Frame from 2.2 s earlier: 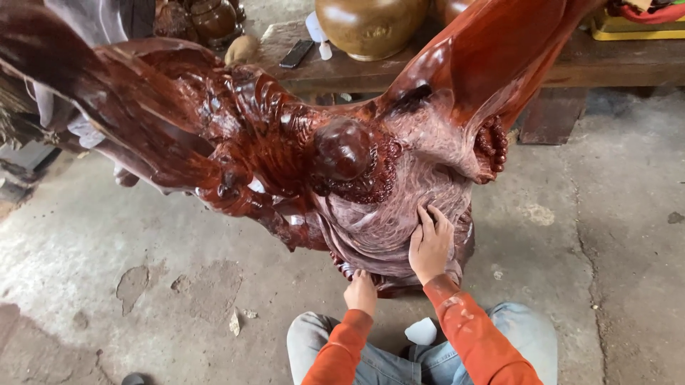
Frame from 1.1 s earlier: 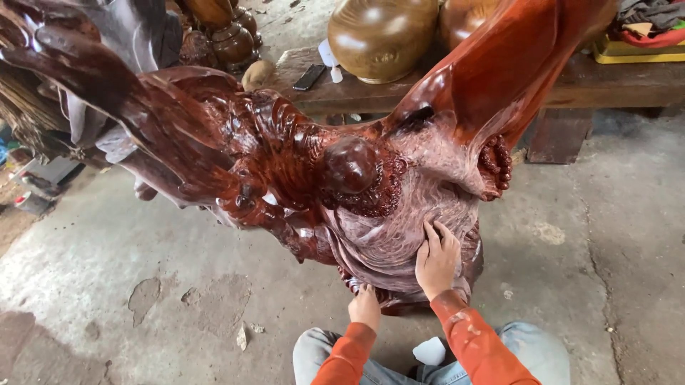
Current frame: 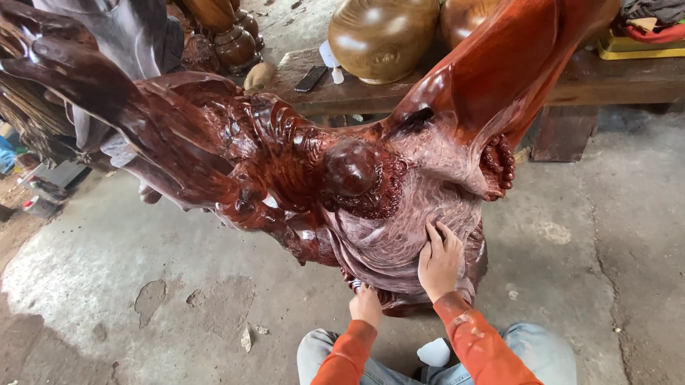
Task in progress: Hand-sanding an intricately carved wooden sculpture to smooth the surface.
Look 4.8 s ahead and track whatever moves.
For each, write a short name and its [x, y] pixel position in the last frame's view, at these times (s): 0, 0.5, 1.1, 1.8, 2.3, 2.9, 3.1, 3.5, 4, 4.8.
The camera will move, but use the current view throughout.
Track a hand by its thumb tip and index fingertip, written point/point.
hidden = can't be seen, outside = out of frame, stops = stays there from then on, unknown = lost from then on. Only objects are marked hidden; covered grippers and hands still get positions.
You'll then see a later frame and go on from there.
small folded piece of sandpaper: [361, 286] [359, 284] [359, 285] [408, 300] [364, 287] [367, 288] [356, 280] [361, 281] [359, 284] hidden
left hand: [372, 297]/[374, 295] [375, 290]/[374, 292] [375, 293]/[374, 291] [408, 319]/[410, 299] [382, 295]/[380, 293] [379, 295]/[382, 297] [361, 289]/[360, 288] [376, 287]/[375, 288] [375, 292]/[380, 279] [368, 294]/[367, 289]

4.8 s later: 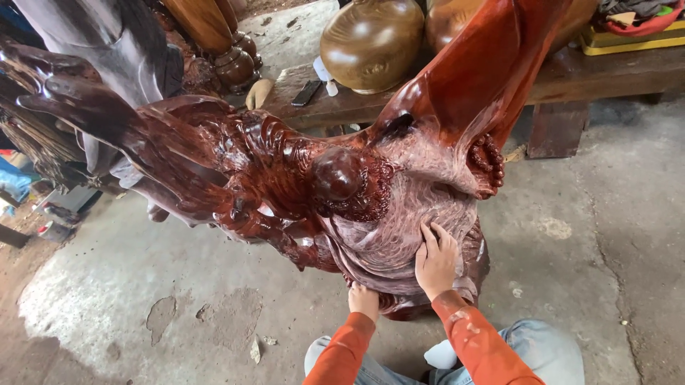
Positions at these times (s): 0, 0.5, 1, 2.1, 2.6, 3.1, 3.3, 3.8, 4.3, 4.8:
left hand: [371, 297]/[370, 292] [370, 293]/[372, 291] [376, 301]/[372, 289] [373, 297]/[369, 287] [361, 289]/[364, 279] [359, 291]/[366, 285] [371, 292]/[374, 283] [367, 289]/[369, 282] [378, 298]/[377, 293] [368, 288]/[372, 279]

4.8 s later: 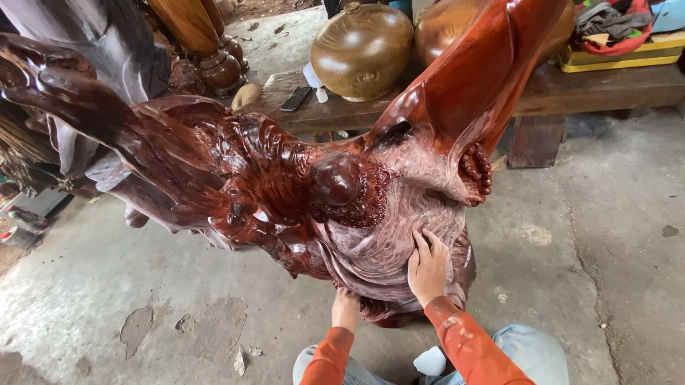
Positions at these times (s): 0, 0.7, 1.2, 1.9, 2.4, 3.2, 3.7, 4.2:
small folded piece of sandpaper: hidden hidden hidden hidden hidden hidden [356, 302] [386, 311]
left hand: [357, 294]/[361, 285] [367, 302]/[363, 292] [372, 309]/[365, 296] [359, 297]/[358, 299] [355, 301]/[361, 294] [358, 307]/[362, 300] [378, 306]/[380, 303] [388, 319]/[391, 316]

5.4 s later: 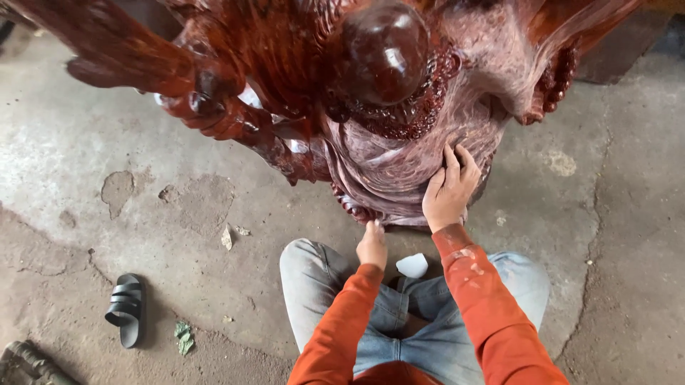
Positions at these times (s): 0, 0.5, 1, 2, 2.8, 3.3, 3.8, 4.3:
small folded piece of sandpaper: [376, 222] [377, 215] [377, 216] [375, 220] [356, 207] [361, 223] [365, 222] [370, 220]
left hand: [364, 234]/[370, 222] [384, 218]/[382, 221] [381, 215]/[373, 201] [371, 231]/[374, 227] [369, 210]/[365, 210] [365, 230]/[358, 223] [366, 231]/[364, 228] [368, 230]/[371, 223]

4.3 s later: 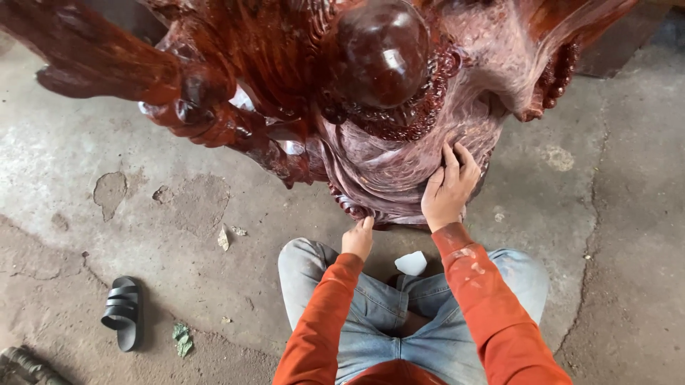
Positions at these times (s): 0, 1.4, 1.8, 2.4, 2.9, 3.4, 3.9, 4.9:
small folded piece of sandpaper: [369, 218] [356, 219] [377, 215] [354, 206] [360, 224] [352, 208] hidden hidden
left hand: [367, 228]/[370, 221] [352, 230]/[360, 221] [373, 222]/[379, 218] [368, 211]/[358, 204] [362, 232]/[361, 233] [359, 211]/[356, 212] [352, 233]/[352, 231] [351, 226]/[351, 222]

